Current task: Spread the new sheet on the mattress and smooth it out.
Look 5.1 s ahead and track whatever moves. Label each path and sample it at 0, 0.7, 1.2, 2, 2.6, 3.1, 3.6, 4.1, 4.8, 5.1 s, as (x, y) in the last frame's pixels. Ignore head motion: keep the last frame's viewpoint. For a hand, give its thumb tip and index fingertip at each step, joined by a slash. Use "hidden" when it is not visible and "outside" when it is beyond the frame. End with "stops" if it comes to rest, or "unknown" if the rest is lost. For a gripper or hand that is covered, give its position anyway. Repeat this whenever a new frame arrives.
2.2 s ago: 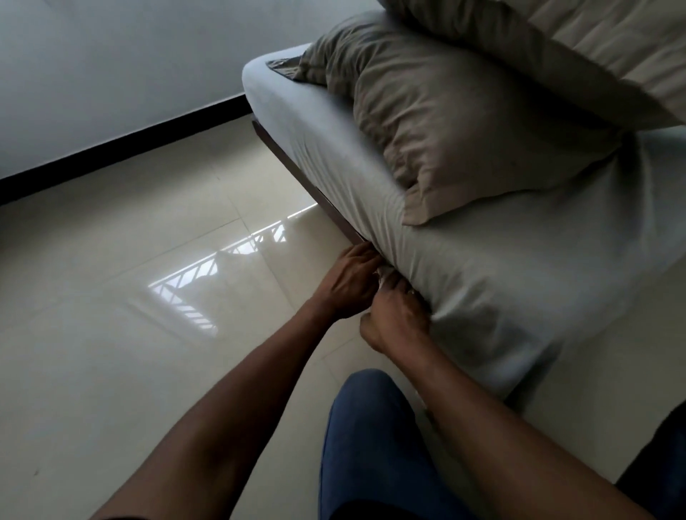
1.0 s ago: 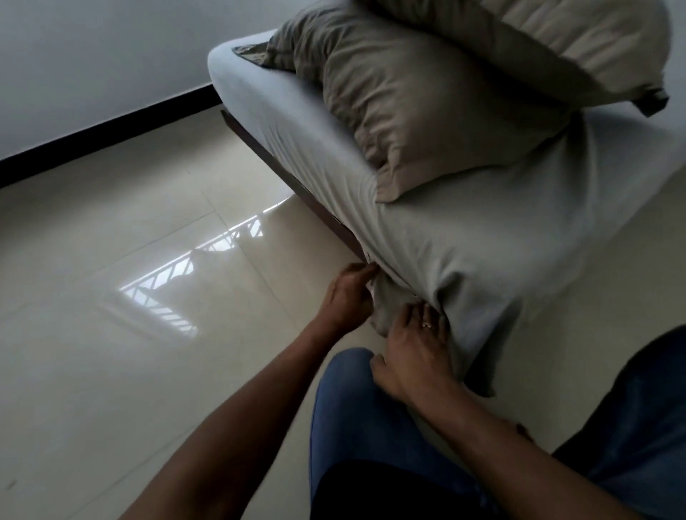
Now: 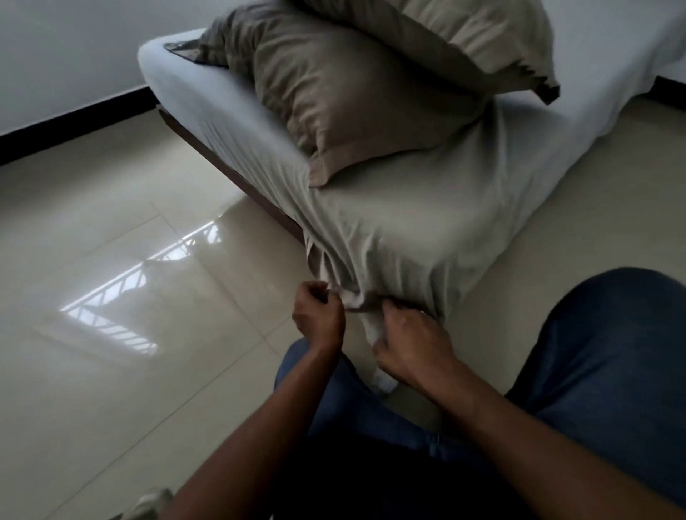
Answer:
light grey bed sheet: (439, 193) (459, 195) (462, 188) (467, 184) (459, 183) (457, 181) (445, 190) (465, 187) (470, 182) (463, 181)
left hand: (332, 288)/(329, 283) (370, 320)/(379, 310) (433, 312)/(422, 321) (391, 310)/(391, 300) (389, 293)/(427, 310) (394, 340)/(405, 339) (403, 374)/(391, 380) (407, 327)/(422, 311) (384, 318)/(418, 328) (357, 303)/(369, 299)
right hand: (374, 338)/(379, 313) (448, 329)/(466, 333) (436, 351)/(445, 352) (432, 316)/(446, 328) (409, 323)/(414, 324) (392, 343)/(374, 348) (417, 313)/(430, 322) (444, 325)/(455, 334) (404, 325)/(389, 318) (376, 363)/(371, 347)

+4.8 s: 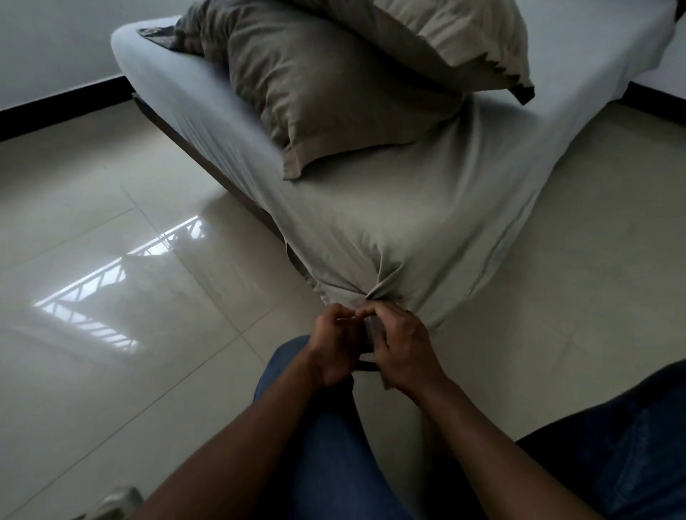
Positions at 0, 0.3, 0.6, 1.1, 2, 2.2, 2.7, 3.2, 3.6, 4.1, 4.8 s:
left hand: (354, 313)/(388, 323) (327, 297)/(339, 293) (391, 293)/(370, 286) (408, 313)/(401, 312) (391, 286)/(407, 305) (364, 272)/(417, 288) (396, 315)/(398, 329) (390, 297)/(380, 290) (380, 304)/(377, 301) (387, 328)/(390, 327) (394, 298)/(412, 297)
right hand: (373, 320)/(359, 313) (345, 358)/(342, 342) (335, 379)/(334, 329) (427, 295)/(427, 298) (397, 306)/(406, 314) (382, 297)/(390, 302) (396, 329)/(382, 316) (379, 313)/(384, 302) (393, 323)/(405, 309) (392, 299)/(410, 303) (420, 302)/(423, 303)

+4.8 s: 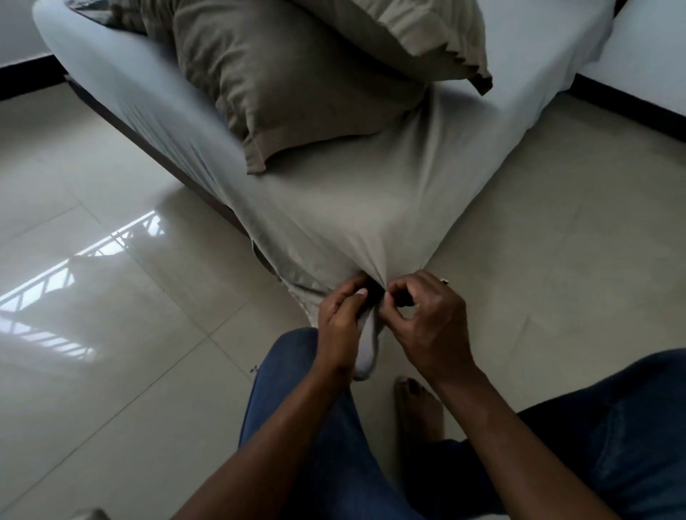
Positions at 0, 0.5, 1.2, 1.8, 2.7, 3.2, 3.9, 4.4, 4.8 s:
left hand: (365, 291)/(384, 289) (353, 280)/(386, 276) (333, 319)/(349, 300) (343, 313)/(350, 288) (326, 316)/(332, 289) (282, 238)/(318, 234) (249, 233)/(300, 240) (234, 224)/(267, 235) (217, 225)/(245, 236)
right hand: (392, 294)/(395, 295) (366, 279)/(367, 279) (331, 335)/(335, 295) (359, 341)/(358, 292) (440, 224)/(387, 228) (398, 255)/(361, 251) (335, 308)/(333, 286) (287, 327)/(319, 271) (248, 285)/(286, 238)

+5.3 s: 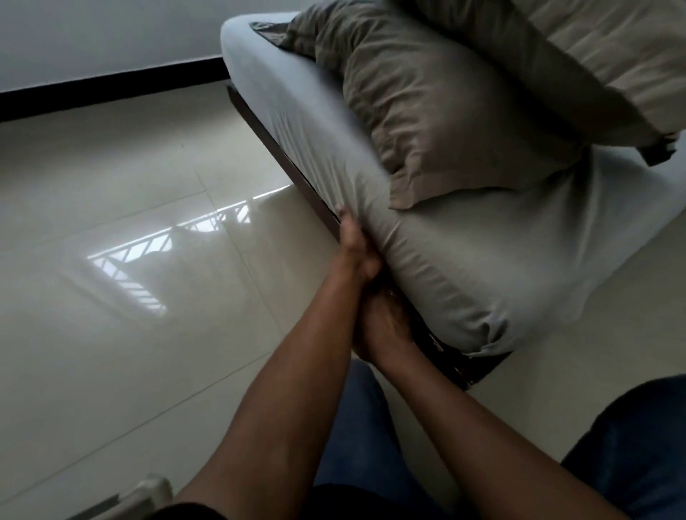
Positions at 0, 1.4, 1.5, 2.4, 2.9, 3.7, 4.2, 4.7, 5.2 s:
light grey bed sheet: (504, 231) (568, 239) (583, 237) (557, 228) (585, 216) (583, 223) (585, 216) (585, 217) (619, 197)
left hand: (345, 199)/(388, 209) (416, 323)/(427, 316) (427, 336)/(436, 328) (562, 387)/(539, 330) (565, 355)/(542, 336) (595, 335)/(574, 285) (618, 312)/(585, 269) (602, 348)/(566, 330) (631, 316)/(605, 289)
right hand: (351, 307)/(366, 281) (422, 392)/(442, 345) (445, 412)/(448, 372) (540, 334)/(526, 319) (569, 305)/(547, 292) (629, 318)/(597, 277) (625, 298)/(594, 257) (642, 310)/(601, 266) (647, 288)/(612, 253)

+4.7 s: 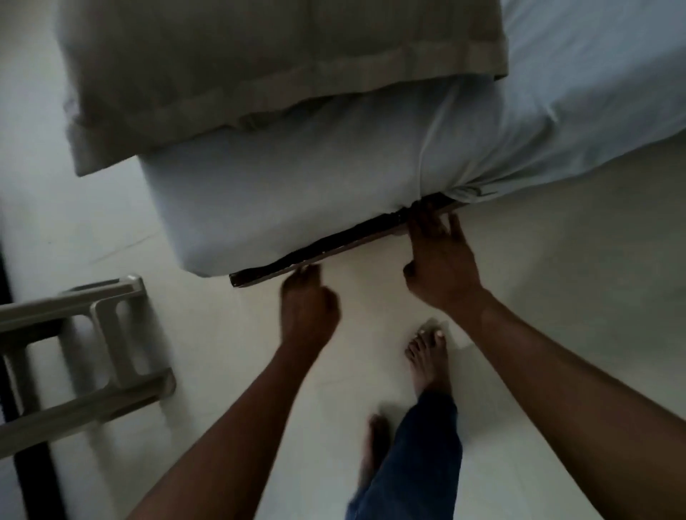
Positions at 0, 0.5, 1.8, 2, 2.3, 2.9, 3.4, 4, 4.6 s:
light grey bed sheet: (418, 145) (470, 120) (499, 90) (505, 87) (532, 42) (625, 7) (656, 6) outside outside
left hand: (324, 295)/(317, 271) (378, 275)/(376, 243) (483, 229)/(466, 176) (451, 234)/(451, 194) (471, 241)/(454, 188) (559, 218)/(562, 156) (610, 194)/(593, 131) (610, 193)/(602, 128) outside
right hand: (416, 270)/(411, 213) (433, 251)/(427, 201) (510, 194)/(515, 162) (491, 188)/(511, 178) (548, 208)/(549, 151) (634, 212)/(655, 141) (651, 186)/(658, 121) outside outside

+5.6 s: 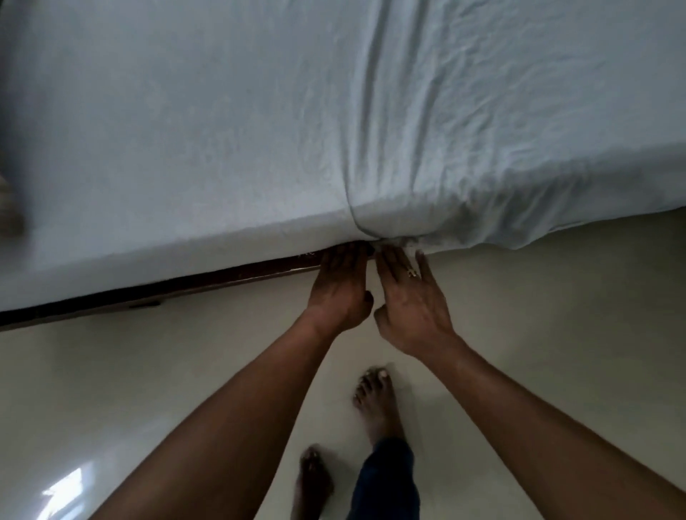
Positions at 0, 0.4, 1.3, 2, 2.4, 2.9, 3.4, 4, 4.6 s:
light grey bed sheet: (343, 129) (358, 111) (376, 115) (388, 117) (429, 121) (501, 111) (530, 86) (541, 94) (511, 118)
left hand: (364, 294)/(360, 244) (381, 279)/(389, 235) (384, 248)/(389, 241) (433, 271)/(420, 233) (440, 267)/(432, 242) (475, 264)/(477, 231) (538, 224)/(527, 221) (558, 245)/(556, 204) (562, 252)/(568, 210)
right hand: (391, 307)/(386, 250) (406, 286)/(403, 232) (488, 212)/(489, 215) (505, 241)/(503, 224) (463, 244)/(480, 223) (470, 264)/(465, 231) (594, 196)/(588, 201) (609, 226)/(608, 205) (590, 236)/(569, 209)

